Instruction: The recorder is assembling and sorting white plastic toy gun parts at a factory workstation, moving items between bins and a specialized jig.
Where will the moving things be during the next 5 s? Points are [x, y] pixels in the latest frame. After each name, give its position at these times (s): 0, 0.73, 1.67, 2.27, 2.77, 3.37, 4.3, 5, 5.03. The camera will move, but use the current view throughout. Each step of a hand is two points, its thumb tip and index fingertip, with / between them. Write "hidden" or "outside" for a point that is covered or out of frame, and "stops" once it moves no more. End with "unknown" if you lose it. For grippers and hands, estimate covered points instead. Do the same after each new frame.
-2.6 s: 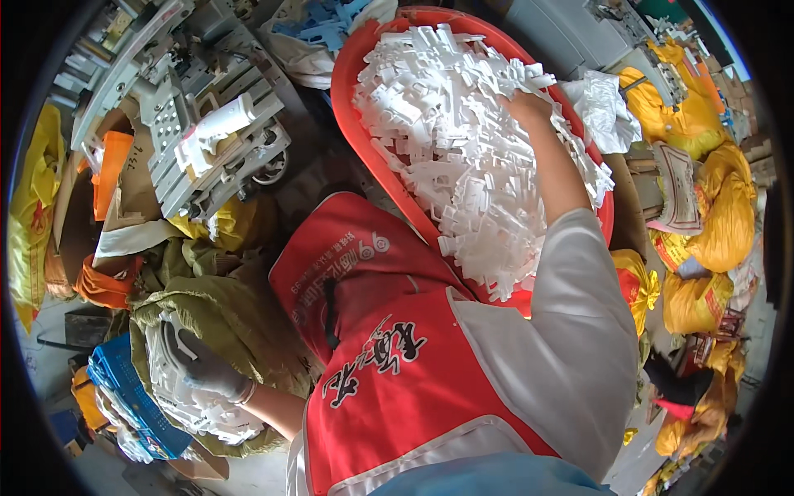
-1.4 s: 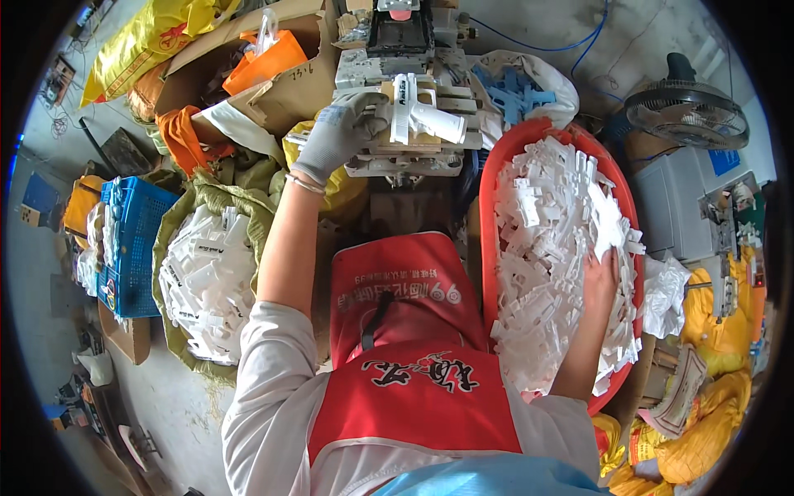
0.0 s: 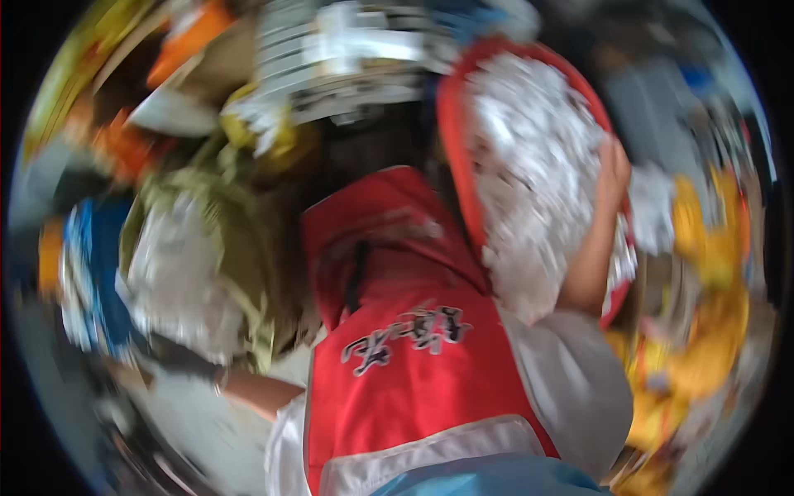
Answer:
white toy gun shell: [355, 42] [355, 42] [355, 42] [247, 63] [204, 156] [144, 326] hidden hidden hidden
white toy gun shell: hidden hidden [557, 128] [385, 31] [355, 35] stops
green woven sack of parts: [198, 273] [198, 273] [198, 273] [198, 273] [198, 273] [198, 273] [194, 307] [205, 289] [205, 289]
left hand: [151, 328]/[134, 327] [199, 220]/[186, 205] [300, 81]/[290, 54] [229, 106]/[215, 90] [201, 200]/[190, 188] [163, 335]/[147, 337] [167, 410]/[161, 408] [157, 384]/[154, 379] [152, 384]/[149, 380]
right hand: [607, 140]/[599, 149] [561, 180]/[574, 170] [564, 167]/[567, 148] [424, 58]/[418, 32] [405, 48]/[390, 23] [459, 91]/[446, 71] [236, 256]/[233, 248] [333, 248]/[315, 230] [354, 229]/[340, 209]

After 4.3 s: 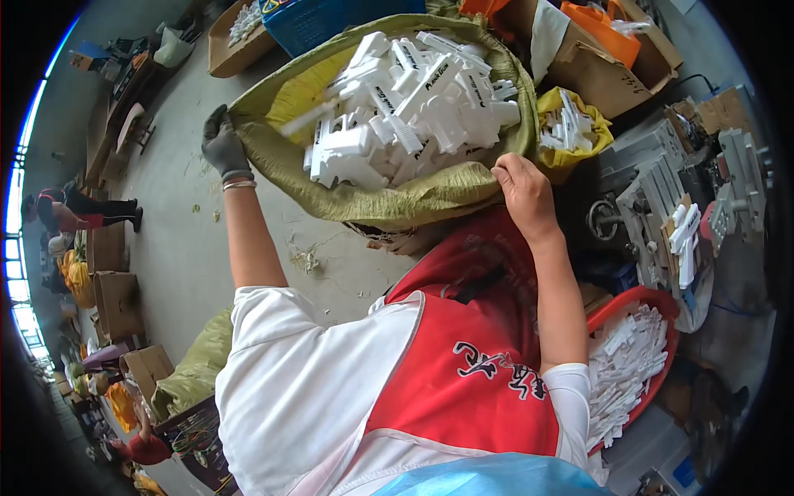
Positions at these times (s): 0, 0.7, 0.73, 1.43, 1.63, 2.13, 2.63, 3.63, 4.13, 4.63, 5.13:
white toy gun shell: [685, 238] [685, 238] [685, 238] [685, 238] [685, 238] [690, 229] [629, 139] [329, 82] hidden hidden hidden
white toy gun shell: hidden hidden hidden [619, 320] [621, 324] [679, 336] [678, 241] stops
green woven sack of parts: [391, 122] [413, 128] stops
left hand: [224, 112]/[223, 104] [243, 89]/[245, 84] [241, 84]/[242, 78] [543, 117]/[558, 110] [608, 161]/[621, 155] [662, 193]/[675, 182] [569, 122]/[579, 101] [301, 111]/[292, 100] [375, 50]/[376, 35] [550, 125]/[561, 114] [658, 211]/[672, 201]
right hand: [494, 173]/[501, 168] [531, 268]/[546, 249] [551, 279]/[566, 263] [609, 329]/[615, 328] [611, 330]/[610, 325] [657, 349]/[669, 340] [666, 270]/[685, 248] [594, 355]/[614, 344] [576, 340]/[588, 347] [576, 343]/[596, 352] [584, 367]/[591, 368]

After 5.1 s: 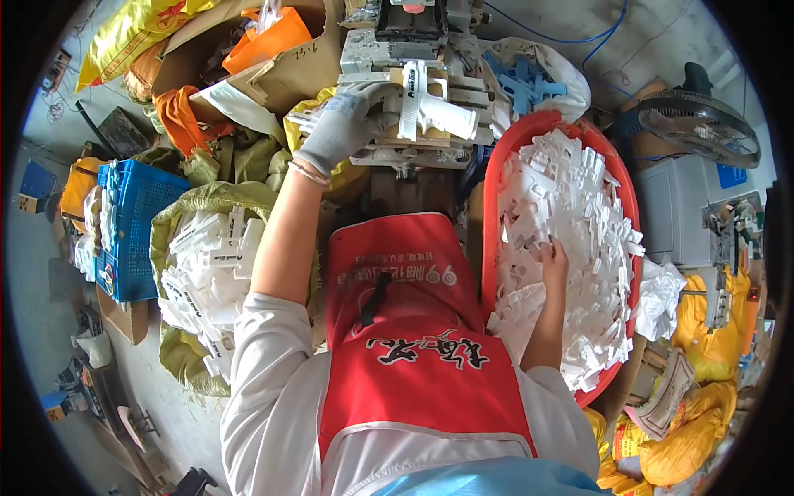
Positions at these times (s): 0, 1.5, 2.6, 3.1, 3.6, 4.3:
white toy gun shell: [537, 227] [431, 107] [431, 107] [386, 76] [292, 146] [170, 287]
white toy gun shell: hidden hidden [550, 209] [528, 119] [425, 103] [427, 106]
left hand: [390, 117]/[393, 92] [156, 323]/[148, 314] [352, 134]/[351, 111] [347, 101]/[339, 79] [265, 181]/[255, 164] [175, 315]/[165, 305]
right hand: [539, 247]/[547, 239] [579, 219]/[580, 214] [550, 232]/[562, 217] [534, 163]/[542, 136] [455, 133]/[443, 100] [507, 240]/[508, 213]

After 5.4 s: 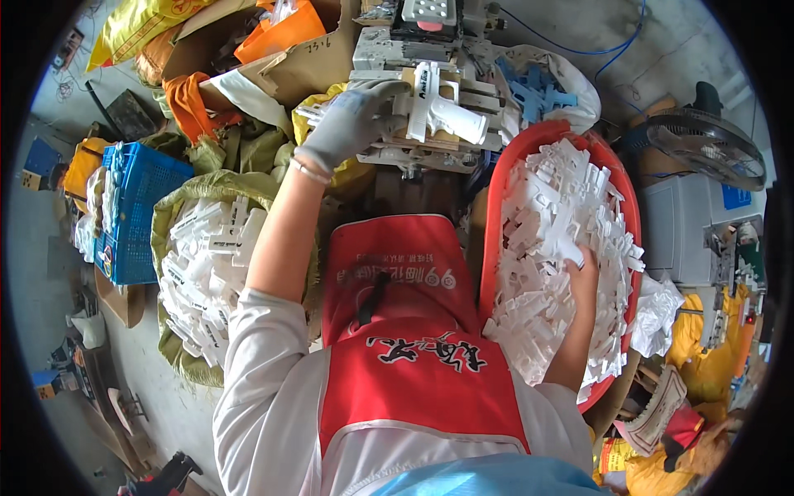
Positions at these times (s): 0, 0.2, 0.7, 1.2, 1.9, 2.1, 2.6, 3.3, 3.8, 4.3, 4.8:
white toy gun shell: [438, 109] [439, 105] [366, 37] [324, 117] hidden hidden hidden hidden hidden hidden hidden
white toy gun shell: [564, 236] [561, 185] [467, 105] [430, 104] [441, 110] [441, 110] [441, 110] [441, 110] [373, 70] [305, 137] [176, 243]
white toy gun shell: hidden hidden hidden hidden hidden hidden [484, 236] [553, 195] [473, 100] [442, 109] [441, 110]
left hand: [392, 117]/[399, 89] [404, 114]/[409, 90] [338, 77]/[336, 65] [288, 161]/[285, 147] [180, 252]/[169, 245] [244, 213]/[235, 196] [460, 249]/[462, 233] [401, 118]/[402, 92] [341, 99]/[335, 81] [269, 176]/[267, 157] [177, 281]/[168, 270]
right hand: [568, 262]/[576, 243] [569, 217]/[575, 198] [497, 125]/[499, 103] [469, 137]/[462, 106] [567, 248]/[567, 250] [551, 252]/[551, 246] [505, 227]/[515, 207] [555, 230]/[550, 207] [496, 137]/[500, 106] [492, 155]/[499, 134] [584, 202]/[586, 190]

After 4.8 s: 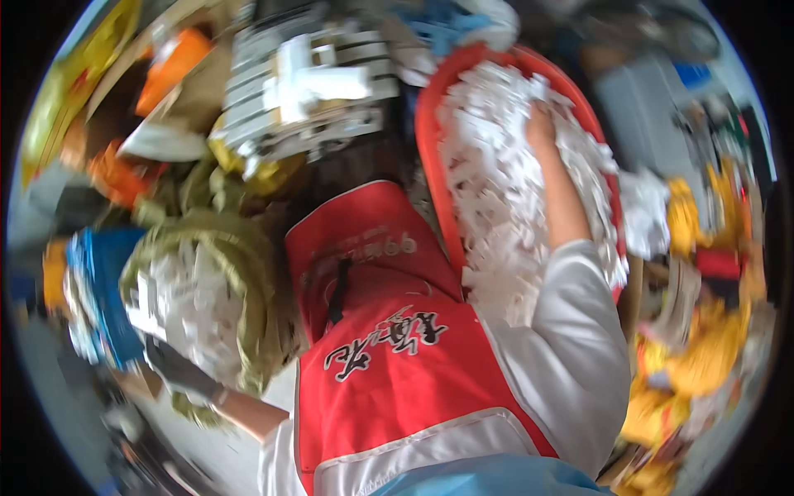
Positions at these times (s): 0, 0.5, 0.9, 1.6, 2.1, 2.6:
white toy gun shell: [148, 310] [156, 346] hidden hidden hidden hidden
white toy gun shell: [313, 82] [313, 82] [313, 82] [313, 82] [237, 83] [202, 171]
white toy gun shell: hidden hidden [430, 185] [452, 130] [341, 61] [306, 79]
left hand: [163, 342]/[153, 336] [173, 357]/[159, 357] [366, 250]/[340, 204] [283, 119]/[269, 91] [218, 129]/[204, 115] [188, 221]/[178, 205]
right hand: [529, 116]/[527, 102] [510, 139]/[512, 119] [437, 163]/[442, 144] [456, 174]/[466, 132] [371, 83]/[359, 51] [316, 143]/[315, 110]

